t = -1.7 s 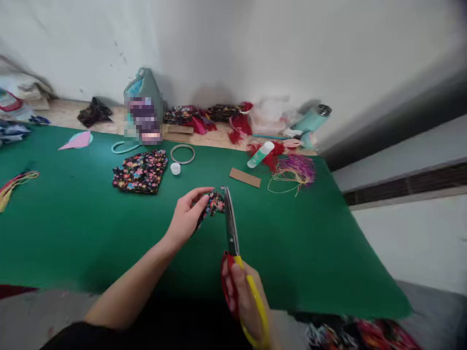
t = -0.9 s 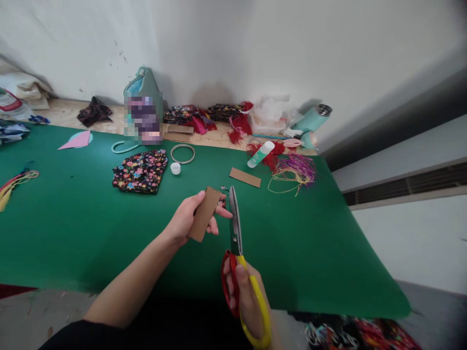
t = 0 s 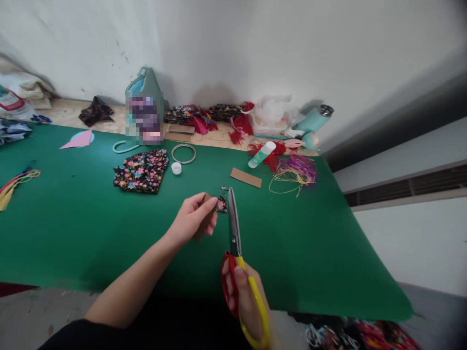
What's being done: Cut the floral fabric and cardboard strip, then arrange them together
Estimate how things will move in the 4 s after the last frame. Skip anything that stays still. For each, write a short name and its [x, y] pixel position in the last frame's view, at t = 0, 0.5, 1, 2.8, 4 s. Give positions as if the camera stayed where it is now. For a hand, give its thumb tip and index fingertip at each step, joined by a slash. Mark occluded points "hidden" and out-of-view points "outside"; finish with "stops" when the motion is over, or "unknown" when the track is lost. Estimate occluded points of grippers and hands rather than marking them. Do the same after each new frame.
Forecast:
scissors with red and yellow handles: [236, 253] [235, 253] [236, 254] [230, 254] [226, 258]
cardboard strip covered with floral fabric: [207, 216] [205, 216] [206, 210] [209, 185] [210, 186]
left hand: [221, 197]/[212, 211] [220, 197]/[212, 212] [224, 203]/[212, 212] [215, 198]/[208, 195] [216, 200]/[209, 201]
right hand: [235, 260]/[222, 274] [234, 261]/[223, 275] [235, 263]/[223, 276] [265, 304]/[215, 274] [232, 280]/[217, 293]

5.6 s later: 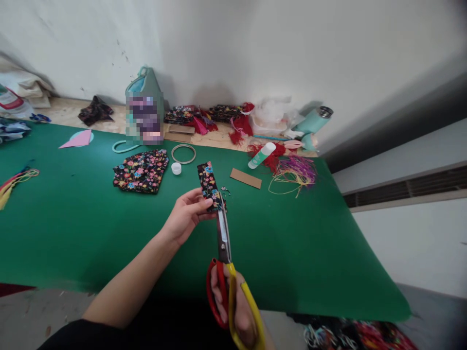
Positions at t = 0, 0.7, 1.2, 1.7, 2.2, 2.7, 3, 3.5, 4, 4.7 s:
cardboard strip covered with floral fabric: [209, 188] [214, 193] [213, 191] [215, 193] [218, 198] [217, 197] [219, 200] [219, 202] [219, 199] [217, 202]
left hand: [214, 200]/[209, 193] [216, 200]/[216, 202] [216, 201]/[214, 201] [218, 201]/[217, 198] [220, 207]/[219, 205] [220, 205]/[218, 202] [222, 207]/[219, 205] [224, 210]/[220, 210] [220, 207]/[214, 206] [217, 201]/[218, 208]

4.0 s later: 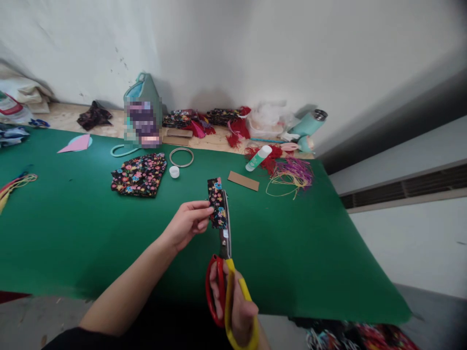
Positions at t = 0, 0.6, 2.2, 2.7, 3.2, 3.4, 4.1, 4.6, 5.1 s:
cardboard strip covered with floral fabric: [217, 202] [214, 205] [221, 216] [221, 215] [223, 215] [223, 216] [224, 218] [217, 210] [213, 208]
left hand: [218, 210]/[212, 210] [215, 204]/[216, 211] [224, 214]/[220, 226] [225, 214]/[222, 226] [225, 213]/[223, 222] [227, 215]/[224, 225] [229, 219]/[225, 229] [220, 207]/[225, 211] [215, 205]/[224, 209]
right hand: [260, 315]/[210, 275] [252, 331]/[208, 278] [229, 303]/[207, 275] [206, 301]/[217, 285] [253, 326]/[207, 274] [248, 326]/[209, 274] [200, 282]/[218, 281] [207, 272]/[215, 281] [207, 280]/[212, 280]

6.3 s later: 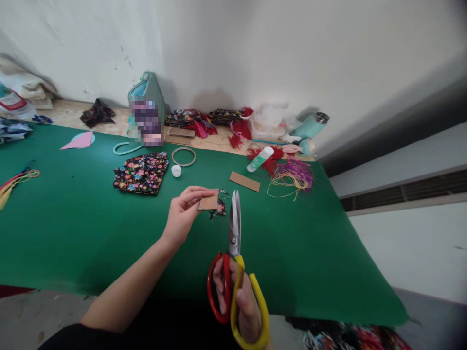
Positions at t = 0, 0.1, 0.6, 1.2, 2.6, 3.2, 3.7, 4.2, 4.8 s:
scissors with red and yellow handles: [234, 252] [236, 252] [241, 251] [241, 251] [232, 209] [232, 210] [230, 209] stops
cardboard strip covered with floral fabric: [208, 201] [211, 202] [209, 201] [208, 204] [216, 217] [216, 219] stops
left hand: [209, 200]/[213, 195] [206, 199]/[214, 197] [211, 202]/[199, 180] [210, 197]/[207, 193] [211, 208]/[216, 209] stops
right hand: [236, 288]/[218, 273] [235, 289]/[216, 269] [233, 264]/[221, 264] [232, 261]/[222, 264] [214, 218]/[220, 216] stops

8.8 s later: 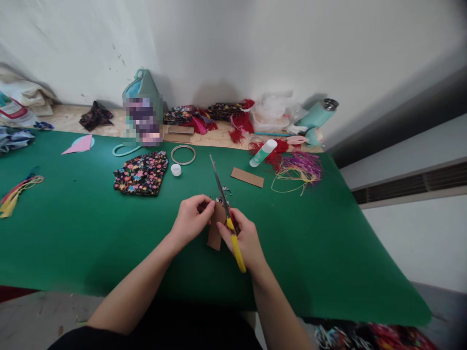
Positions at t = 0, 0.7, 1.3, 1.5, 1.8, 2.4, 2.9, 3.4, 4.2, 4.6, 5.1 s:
scissors with red and yellow handles: [227, 211] [228, 211] [232, 209] [233, 208] stops
left hand: [215, 203]/[214, 210] [211, 199]/[212, 205] [213, 208]/[217, 205] [217, 211]/[218, 205] [216, 211]/[216, 204] [216, 211]/[216, 204] [217, 213]/[218, 206] [218, 212]/[216, 204] stops
right hand: [217, 223]/[218, 219] [217, 222]/[220, 219] [220, 220]/[222, 215] [220, 219]/[222, 213] stops

